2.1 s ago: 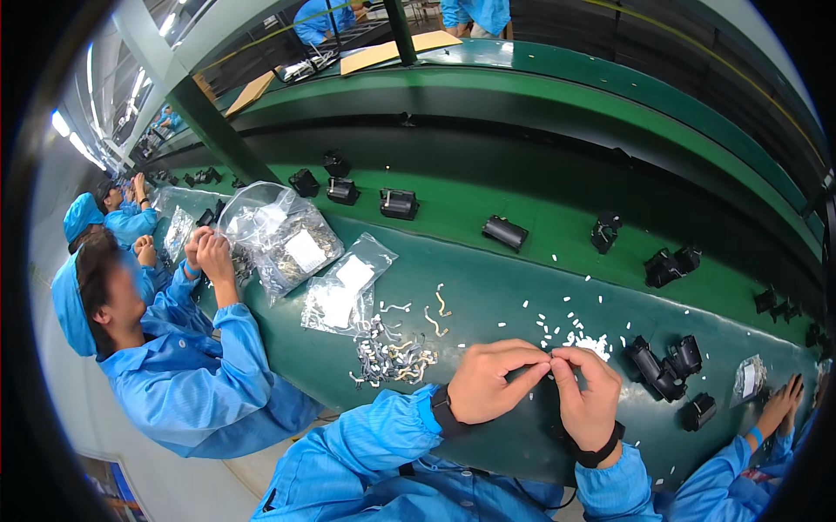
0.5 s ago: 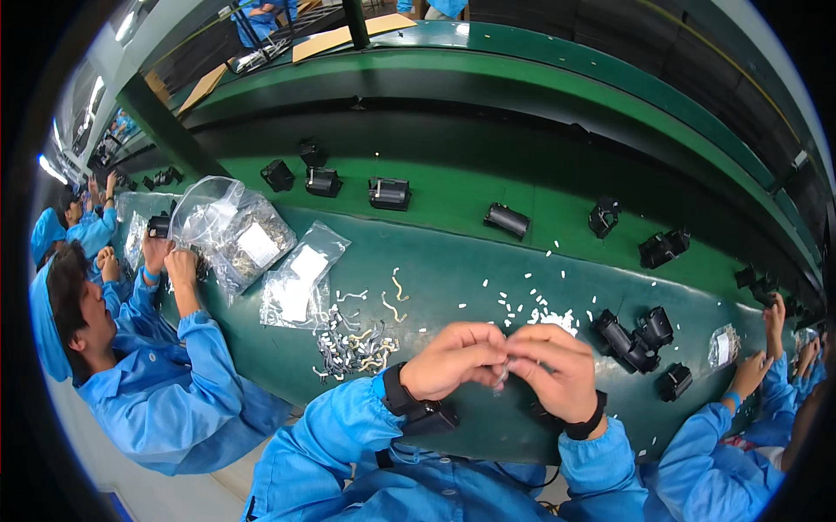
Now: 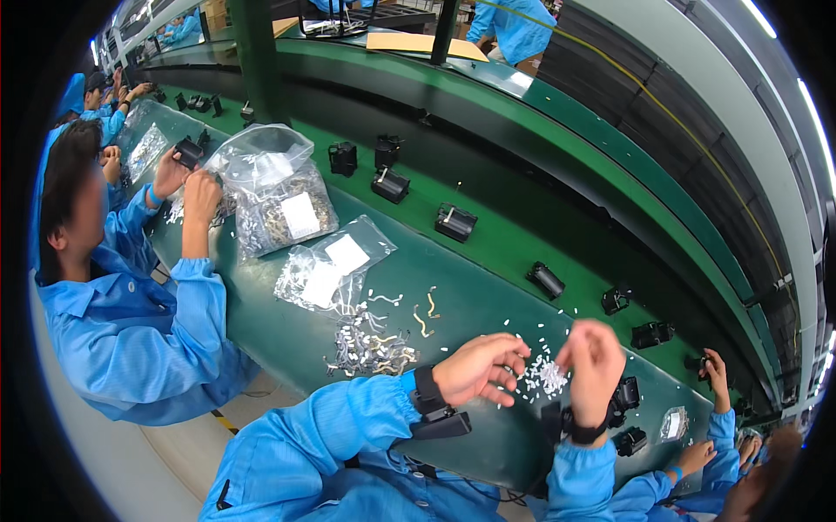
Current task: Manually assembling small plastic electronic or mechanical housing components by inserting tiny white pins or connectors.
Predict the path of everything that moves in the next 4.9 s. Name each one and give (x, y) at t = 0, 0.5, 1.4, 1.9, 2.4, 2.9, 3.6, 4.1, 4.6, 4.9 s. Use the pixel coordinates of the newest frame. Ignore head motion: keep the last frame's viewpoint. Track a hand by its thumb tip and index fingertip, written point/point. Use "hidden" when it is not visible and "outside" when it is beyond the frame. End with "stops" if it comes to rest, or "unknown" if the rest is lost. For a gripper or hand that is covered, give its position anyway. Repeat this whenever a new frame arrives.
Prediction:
black plastic housing: (545, 279) (538, 299) (525, 371) (583, 278) (603, 286) stops
black plastic housing: (456, 223) (456, 223) (456, 223) (456, 223) (514, 250) (526, 325) (541, 364) (544, 368) (539, 376) (537, 377)
yellow flex cable: (570, 326) (573, 281) (592, 263) (600, 255) (527, 219) (535, 283) (540, 399) (535, 392) (540, 403) (539, 404)
left hand: (519, 343)/(530, 360) (519, 331)/(517, 316) (510, 373)/(518, 361) (516, 359)/(519, 310) (517, 342)/(510, 298) (493, 312)/(519, 313) (506, 393)/(544, 342) (512, 403)/(541, 346) (505, 408)/(546, 355) (504, 409)/(547, 360)
right hand: (574, 335)/(573, 327) (555, 311)/(581, 285) (530, 397)/(582, 364) (581, 281)/(612, 261) (516, 261)/(545, 227) (554, 368)/(594, 340) (546, 401)/(564, 367) (543, 397)/(563, 367) (543, 404)/(556, 371) (544, 406)/(556, 372)

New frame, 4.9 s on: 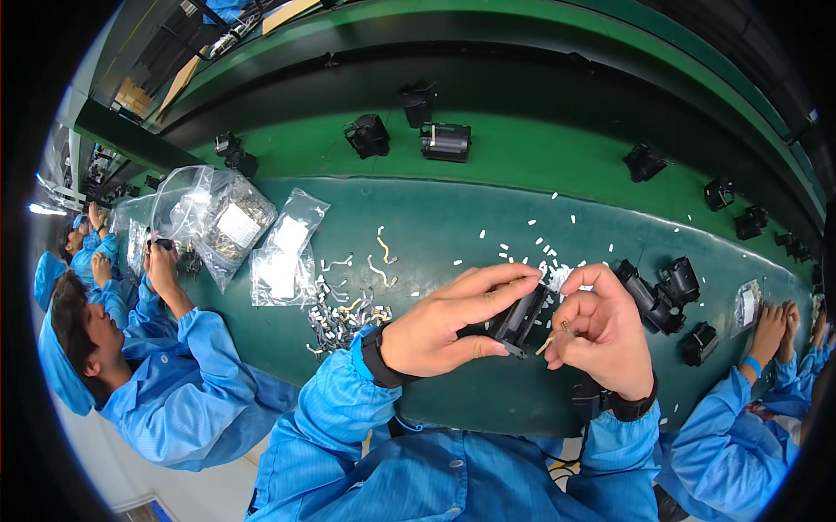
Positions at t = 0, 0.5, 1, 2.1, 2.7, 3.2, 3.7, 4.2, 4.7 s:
black plastic housing: (519, 316) (507, 295) (505, 297) hidden (498, 321) (499, 320) (498, 321) (497, 316) (499, 326)
yellow flex cable: (549, 341) (541, 318) (537, 316) (508, 332) (509, 344) (495, 320) (500, 323) (501, 323) (493, 332)
left hand: (501, 356)/(538, 280) (505, 341)/(512, 250) (507, 334)/(516, 251) unknown
right hand: (556, 342)/(564, 290) (553, 314)/(561, 285) (547, 313)/(550, 290) (520, 330)/(517, 312) (524, 351)/(518, 322) (523, 345)/(516, 325) (523, 344)/(518, 333) (525, 342)/(519, 336) (516, 360)/(512, 344)

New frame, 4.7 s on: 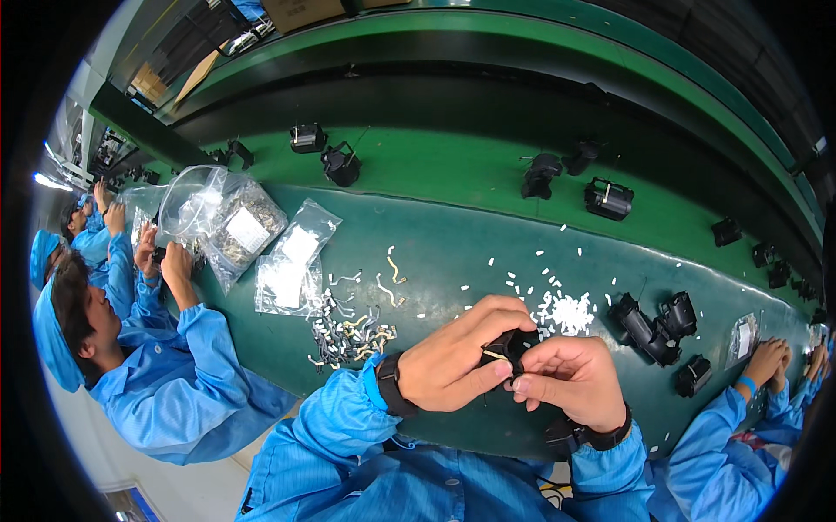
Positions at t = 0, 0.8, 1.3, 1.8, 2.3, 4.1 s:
black plastic housing: (507, 352) (505, 331) (500, 347) (493, 354) (507, 343) (528, 334)
yellow flex cable: (498, 358) (504, 335) (519, 340) hidden hidden hidden
left hand: (506, 367)/(528, 324) (496, 347)/(516, 291) (512, 357)/(534, 317) (503, 350)/(523, 333) (496, 338)/(522, 313) (507, 360)/(520, 305)
right hand: (518, 385)/(514, 370) (524, 360)/(522, 328) (528, 355)/(532, 323) (524, 356)/(519, 345) (516, 353)/(521, 341) (539, 350)/(529, 331)

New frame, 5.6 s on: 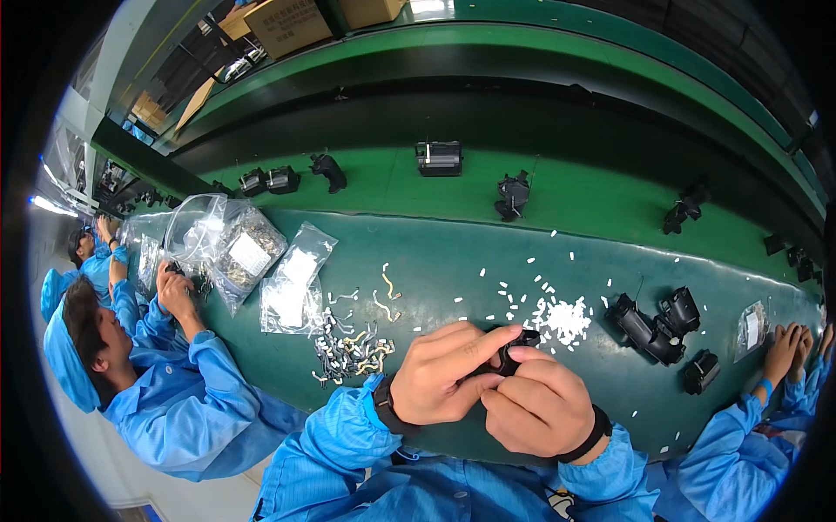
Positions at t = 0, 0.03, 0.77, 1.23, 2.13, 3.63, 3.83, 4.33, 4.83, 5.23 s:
black plastic housing: (515, 352) (515, 351) (557, 351) (633, 163) (672, 199) stops
black plastic housing: (282, 180) (282, 180) (282, 180) (282, 180) (282, 180) (282, 180) (282, 180) (282, 180) (282, 180) (394, 174)
yellow flex cable: (389, 282) (389, 282) (389, 282) (389, 282) (410, 273) (512, 351) (511, 349) (494, 394) (457, 154) (504, 202)
left hand: (493, 379)/(521, 324) (494, 378)/(522, 323) (512, 367)/(526, 321) (533, 360)/(560, 338) (498, 422)/(541, 399) (501, 356)/(502, 351) (487, 349)/(490, 344) (498, 364)/(501, 378) (462, 279)/(490, 330) (390, 251)/(423, 274)
right hand: (497, 402)/(494, 395) (497, 401)/(494, 394) (559, 368)/(581, 315) (637, 185)/(627, 150) (433, 272)/(433, 266) (526, 342)/(531, 335) (540, 337)/(538, 330) (513, 373)/(509, 364) (476, 225)/(494, 170) (416, 176)/(409, 120)

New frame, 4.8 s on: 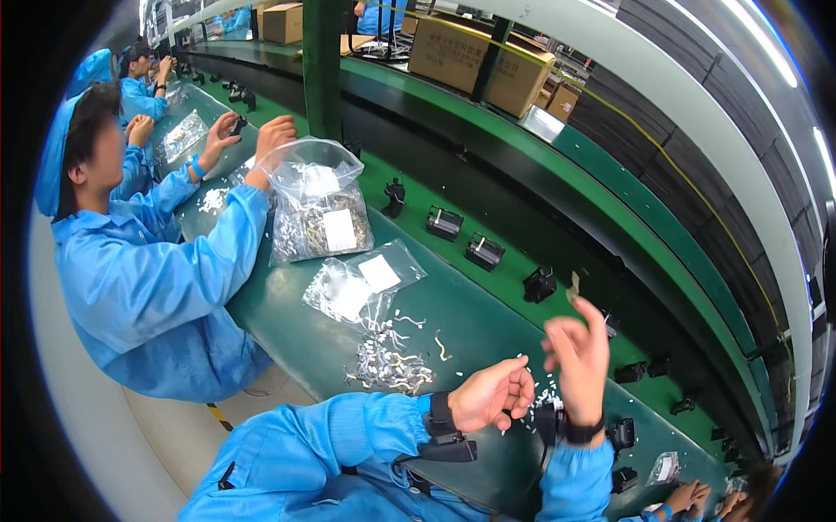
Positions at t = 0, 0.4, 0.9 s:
black plastic housing: (485, 252) (496, 258) (534, 399)
yellow flex cable: (573, 286) (591, 328) (611, 387)
left hand: (522, 357)/(525, 397) (473, 311)/(491, 340) (526, 393)/(541, 378)
right hand: (554, 330)/(574, 302) (498, 264)/(518, 223) (559, 444)/(602, 391)

